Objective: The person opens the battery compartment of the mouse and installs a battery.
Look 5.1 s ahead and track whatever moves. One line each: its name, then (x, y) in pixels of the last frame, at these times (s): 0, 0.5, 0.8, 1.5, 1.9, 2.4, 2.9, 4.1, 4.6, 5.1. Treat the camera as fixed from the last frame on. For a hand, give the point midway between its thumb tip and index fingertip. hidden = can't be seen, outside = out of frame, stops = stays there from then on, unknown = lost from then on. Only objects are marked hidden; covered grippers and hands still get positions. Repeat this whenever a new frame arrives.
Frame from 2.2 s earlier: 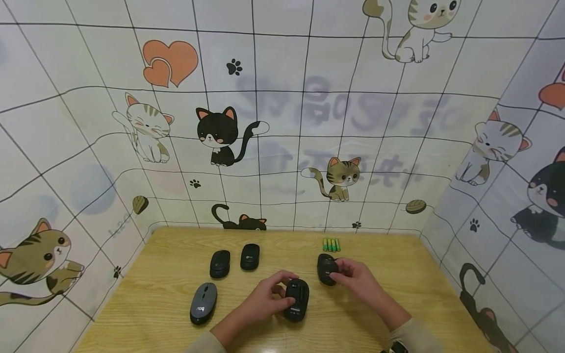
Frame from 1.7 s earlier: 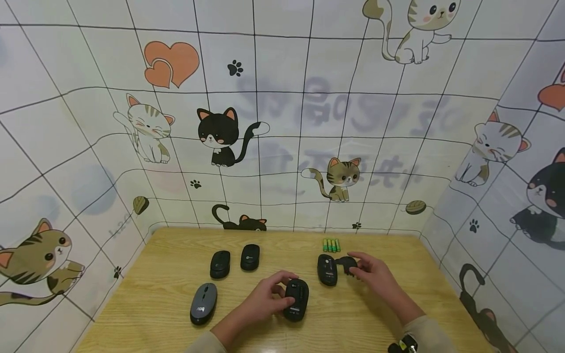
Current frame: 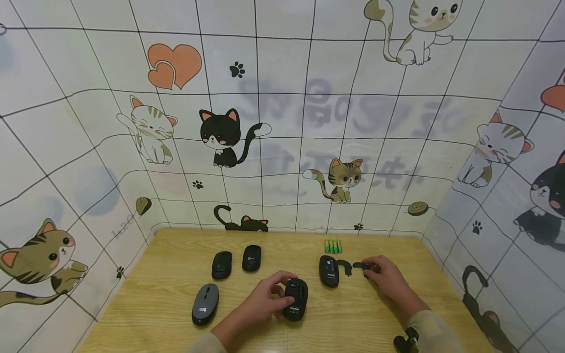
green and yellow battery: (340, 246) (340, 246) (340, 246) (340, 246) (339, 246) (341, 245) (342, 244) (316, 267) (304, 276) (299, 281)
right hand: (367, 268) (367, 267) (362, 257) (345, 243) (342, 245) (345, 246) (346, 243) (319, 263) (308, 271) (302, 276)

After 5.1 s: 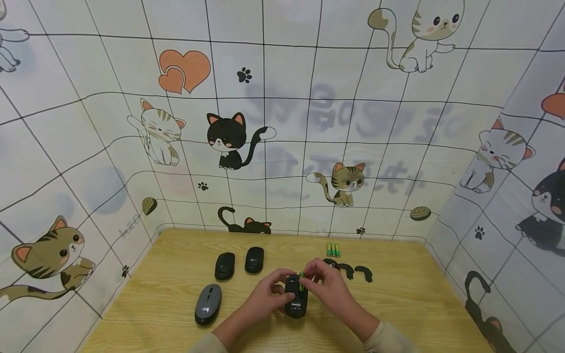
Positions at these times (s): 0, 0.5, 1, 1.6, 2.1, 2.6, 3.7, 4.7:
black wireless mouse with red sensor light: (296, 295) (295, 295) (295, 291) (295, 289) (298, 289) (298, 289) (296, 288) (301, 285)

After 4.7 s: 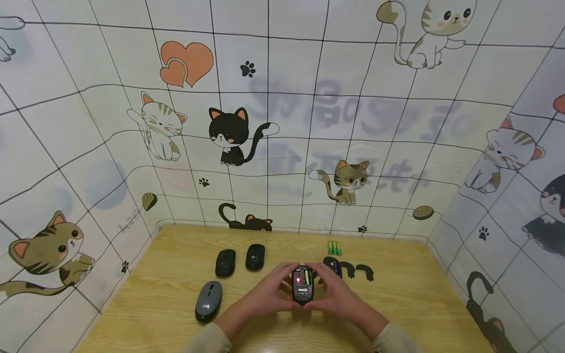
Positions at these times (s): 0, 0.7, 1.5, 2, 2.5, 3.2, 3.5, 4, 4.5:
black wireless mouse with red sensor light: (303, 283) (308, 273) (312, 267) stops
green and yellow battery: (306, 277) (312, 267) (316, 261) (316, 263) (316, 265) (318, 265) (318, 265) hidden hidden
left hand: (303, 284) (309, 273) (314, 269) (315, 270) (315, 273) (315, 271) (312, 270) (293, 263) (270, 257)
right hand: (306, 285) (313, 275) (318, 269) (318, 270) (318, 273) (319, 273) (318, 269) (304, 263) (286, 262)

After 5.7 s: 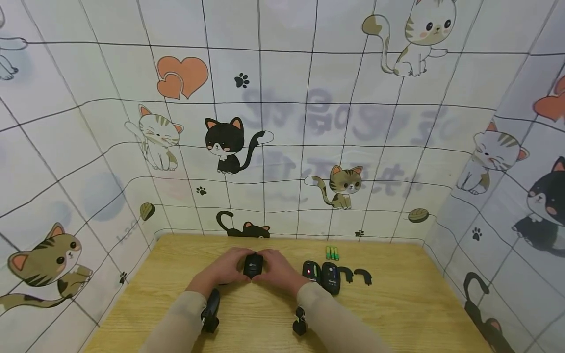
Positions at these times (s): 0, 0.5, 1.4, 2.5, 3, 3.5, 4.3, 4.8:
black wireless mouse with white logo: (253, 265) (255, 265) (267, 276) (290, 292) (295, 292) (296, 290) (296, 288) (295, 294)
left hand: (255, 267) (257, 268) (271, 278) (294, 293) (296, 293) (297, 290) (298, 285) (298, 281)
right hand: (257, 267) (258, 268) (272, 276) (295, 292) (300, 293) (300, 293) (302, 283) (301, 283)

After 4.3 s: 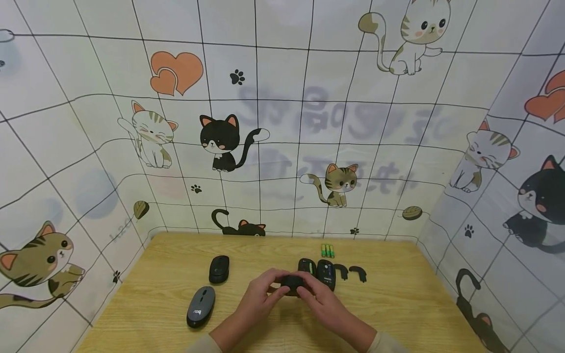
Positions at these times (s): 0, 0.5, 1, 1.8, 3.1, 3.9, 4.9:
black wireless mouse with white logo: (291, 285) (291, 292) (293, 296) (292, 298) (293, 301) stops
black mouse battery cover: hidden (292, 280) (294, 284) (293, 285) (296, 275) (322, 264) (350, 263)
right hand: (297, 281) (297, 281) (299, 284) (296, 287) (301, 277) (326, 265) (354, 263)

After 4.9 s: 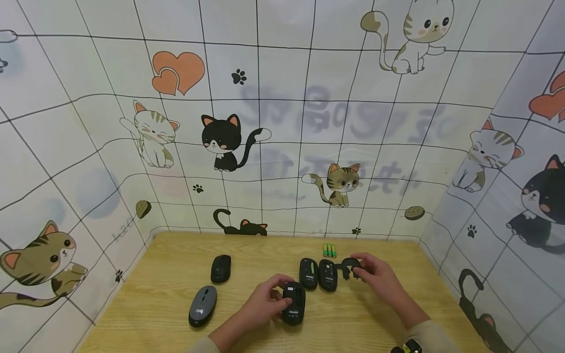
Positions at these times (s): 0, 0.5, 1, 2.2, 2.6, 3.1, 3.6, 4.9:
black mouse battery cover: (351, 263) (367, 262) (376, 264) (378, 269) (378, 269) (377, 271) (374, 272) hidden
right hand: (356, 263) (371, 262) (380, 263) (382, 269) (382, 269) (383, 272) (370, 261) (336, 251)

